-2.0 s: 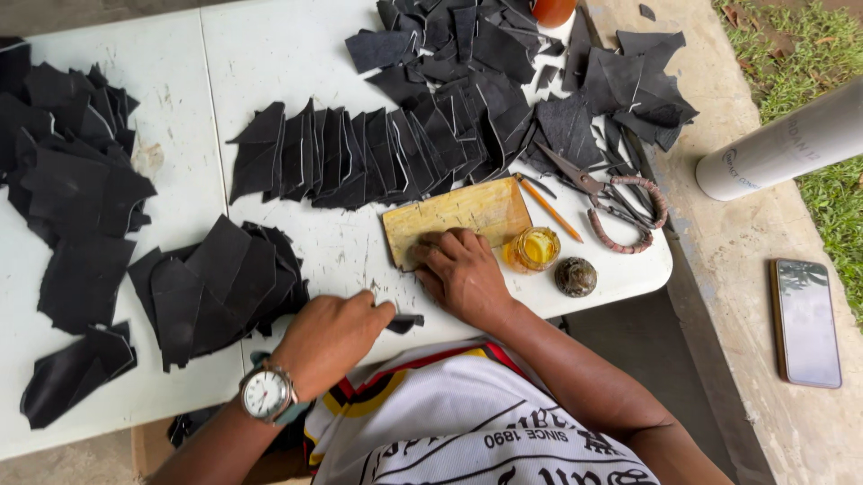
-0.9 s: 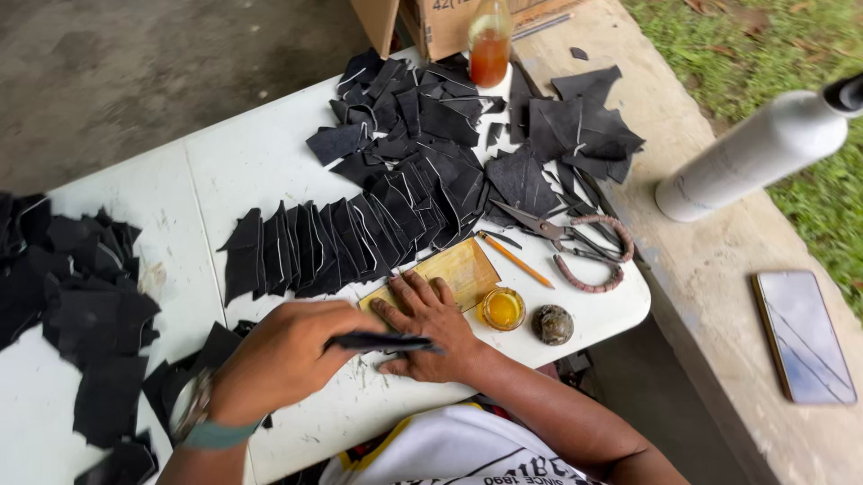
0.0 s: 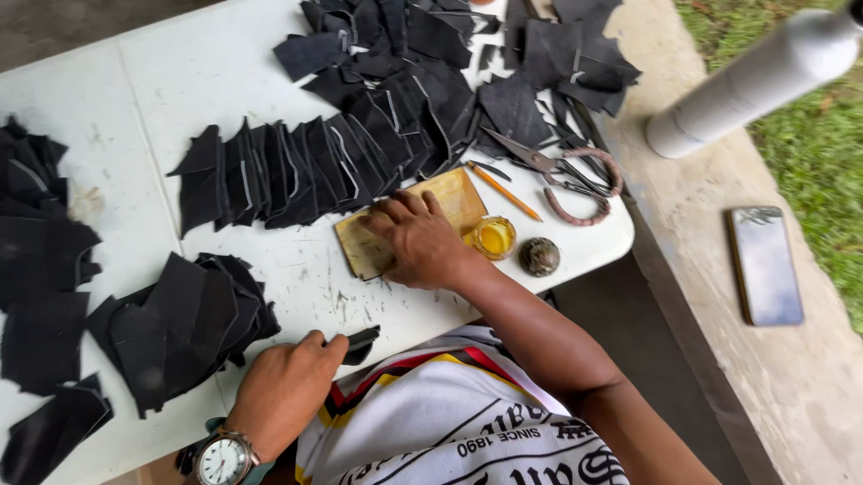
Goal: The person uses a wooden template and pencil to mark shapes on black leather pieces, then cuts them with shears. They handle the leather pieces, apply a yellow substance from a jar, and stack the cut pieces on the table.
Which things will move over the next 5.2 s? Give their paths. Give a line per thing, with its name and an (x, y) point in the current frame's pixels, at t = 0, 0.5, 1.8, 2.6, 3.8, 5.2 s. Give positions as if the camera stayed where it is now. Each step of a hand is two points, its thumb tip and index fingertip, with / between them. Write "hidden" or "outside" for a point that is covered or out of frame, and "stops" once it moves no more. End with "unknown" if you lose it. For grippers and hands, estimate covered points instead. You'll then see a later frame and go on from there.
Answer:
yellowish wooden block: (411, 220) (355, 230) (583, 180) stops
small stack of wide black leather pieces: (356, 345) (374, 344) (412, 300) (402, 288) (424, 304) (412, 294)
left hand: (322, 363)/(325, 355) (337, 349)/(342, 344) (380, 302)/(390, 299) (403, 284)/(418, 258) (423, 301)/(438, 280) (412, 290)/(422, 272)
right hand: (391, 277)/(363, 216) (383, 248)/(397, 253) (508, 303)/(515, 264) (538, 332)/(539, 293) (491, 321)/(479, 256) (499, 301)/(518, 264)

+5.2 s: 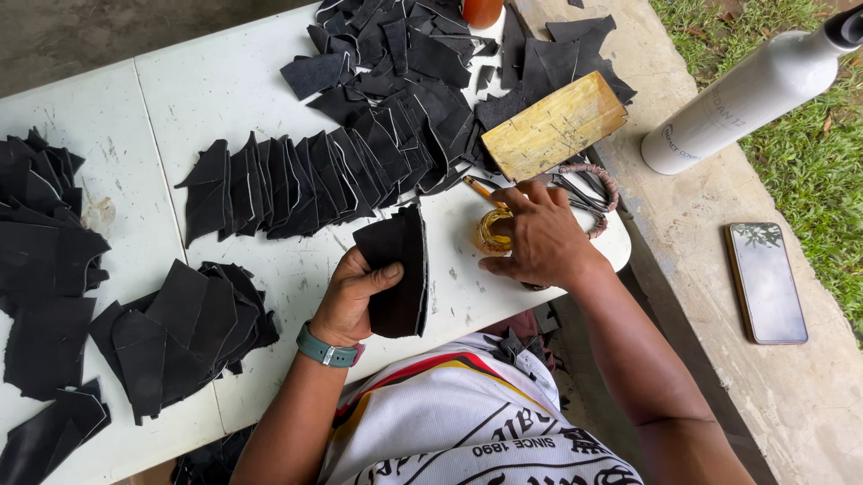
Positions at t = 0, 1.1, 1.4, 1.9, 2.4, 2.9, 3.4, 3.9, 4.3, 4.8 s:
small stack of wide black leather pieces: (396, 271) (406, 258) (400, 253) (392, 256) (395, 258) (403, 252) (405, 249) (398, 247) (397, 246) (405, 264)
left hand: (396, 266)/(404, 248) (409, 250)/(416, 228) (400, 248)/(409, 225) (395, 251)/(399, 224) (394, 254)/(398, 230) (405, 248)/(410, 226) (404, 247)/(411, 227) (398, 242)/(403, 224) (398, 241)/(404, 225) (405, 264)/(417, 237)
right hand: (483, 269)/(497, 231) (476, 337)/(444, 297) (460, 336)/(437, 293) (481, 277)/(478, 233) (490, 272)/(494, 237) (526, 318)/(490, 258) (483, 302)/(439, 248) (476, 345)/(439, 298) (462, 350)/(431, 283) (458, 291)/(439, 220)

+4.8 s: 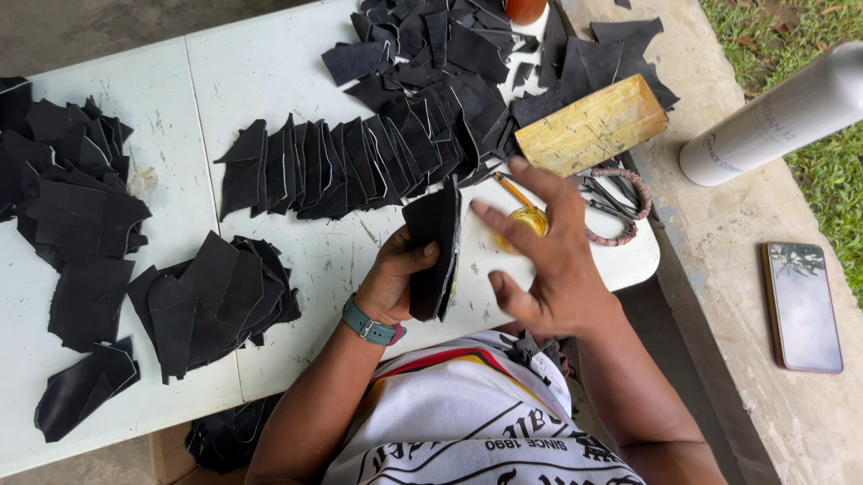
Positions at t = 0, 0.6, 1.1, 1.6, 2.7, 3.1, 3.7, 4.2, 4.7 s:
small stack of wide black leather pieces: (433, 248) (431, 246) (429, 234) (424, 229) (412, 222) (414, 221) (414, 224) (432, 261) (424, 257)
left hand: (434, 247)/(447, 222) (434, 240)/(441, 221) (432, 233)/(438, 212) (426, 225)/(434, 205) (416, 217)/(418, 198) (416, 216)/(420, 200) (417, 221)/(423, 199) (434, 257)/(445, 234) (425, 256)/(435, 236)
right hand: (488, 275)/(475, 202) (485, 301)/(459, 252) (480, 315)/(459, 253) (469, 313)/(469, 245) (498, 340)/(478, 292) (474, 315)/(459, 255) (479, 339)/(466, 285) (482, 289)/(474, 225) (524, 298)/(495, 256)

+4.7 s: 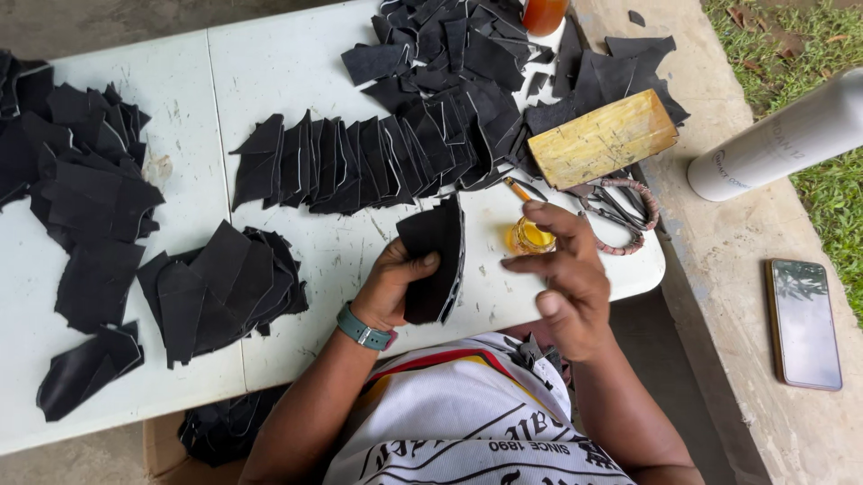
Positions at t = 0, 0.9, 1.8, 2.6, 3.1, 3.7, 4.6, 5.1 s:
small stack of wide black leather pieces: (434, 259) (368, 224) (439, 246) (444, 268) stops
small stack of pointed black leather pieces: (258, 160) (258, 160) (258, 160) (258, 160) (258, 160) (255, 138) (447, 220) (353, 247)
pile of black leather pieces: (221, 290) (221, 290) (221, 290) (176, 285) (164, 288) stops
left hand: (435, 257)/(445, 239) (367, 221)/(368, 200) (436, 241)/(430, 222) (266, 269)/(242, 237) (290, 210)/(282, 196) (263, 167)/(252, 159) (420, 242)/(391, 201) (320, 260)/(328, 245)
right hand: (536, 298)/(507, 257) (535, 269)/(543, 214) (531, 263)/(540, 215) (536, 254)/(545, 210) (534, 266)/(553, 227) (514, 272)/(529, 234) (445, 222)/(490, 152) (536, 249)/(542, 208)

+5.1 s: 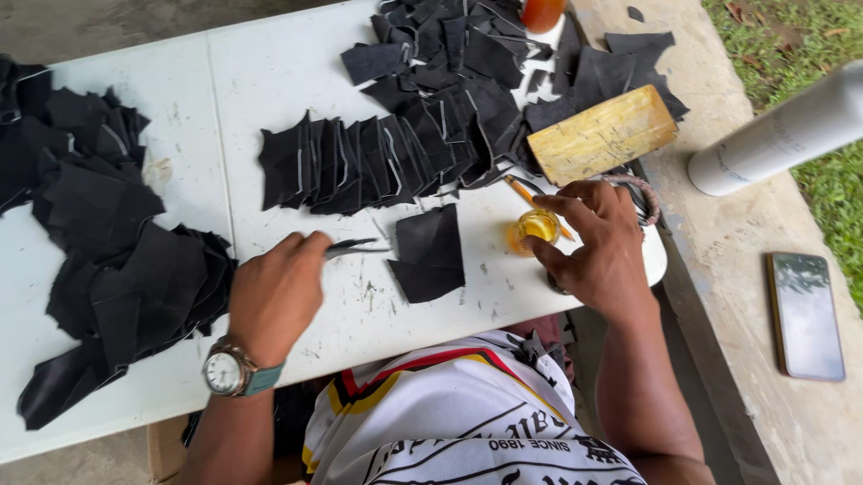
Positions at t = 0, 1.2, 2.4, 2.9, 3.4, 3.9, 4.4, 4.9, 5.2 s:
small stack of pointed black leather pieces: (348, 247) (438, 222) (456, 229) (455, 244) (454, 250) (451, 241) (453, 242) (446, 253) (446, 260)
left hand: (315, 260)/(322, 245) (441, 227)/(434, 198) (442, 208)/(427, 209) (451, 260)/(454, 216) (447, 270)/(454, 222) (440, 261)/(447, 214) (441, 262)/(450, 215) (430, 270)/(445, 221) (431, 273)/(449, 226)
right hand: (532, 244)/(537, 203) (508, 259)/(535, 187) (483, 250)/(519, 184) (520, 259)/(512, 193) (511, 256)/(501, 182) (498, 290)/(485, 232) (487, 309)/(474, 252) (479, 299)/(468, 242) (503, 264)/(498, 207)

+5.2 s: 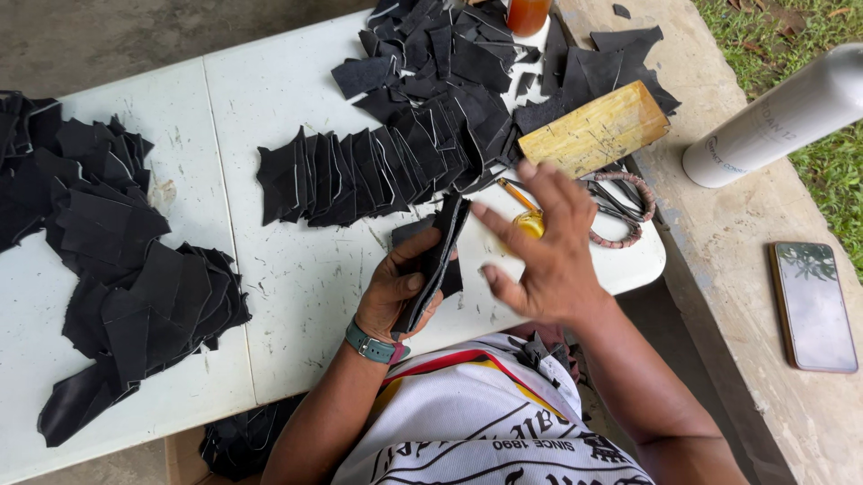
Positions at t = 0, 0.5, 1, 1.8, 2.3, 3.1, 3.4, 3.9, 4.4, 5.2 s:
small stack of pointed black leather pieces: (431, 264) (432, 254) (441, 252) (441, 254) (444, 257) (441, 258) (435, 253) (448, 246) (453, 248) (441, 243)
left hand: (418, 277)/(435, 231) (420, 271)/(428, 225) (427, 270)/(437, 221) (430, 270)/(442, 225) (437, 274)/(446, 229) (434, 270)/(440, 226) (429, 270)/(434, 227) (441, 275)/(438, 222) (449, 275)/(444, 230) (447, 262)/(445, 228)
right hand: (484, 266)/(477, 210) (516, 269)/(530, 234) (559, 294)/(551, 247) (491, 315)/(466, 263) (489, 295)/(473, 245) (475, 332)/(456, 291) (535, 261)/(540, 230) (549, 281)/(546, 246) (507, 318)/(491, 259) (549, 296)/(548, 238)

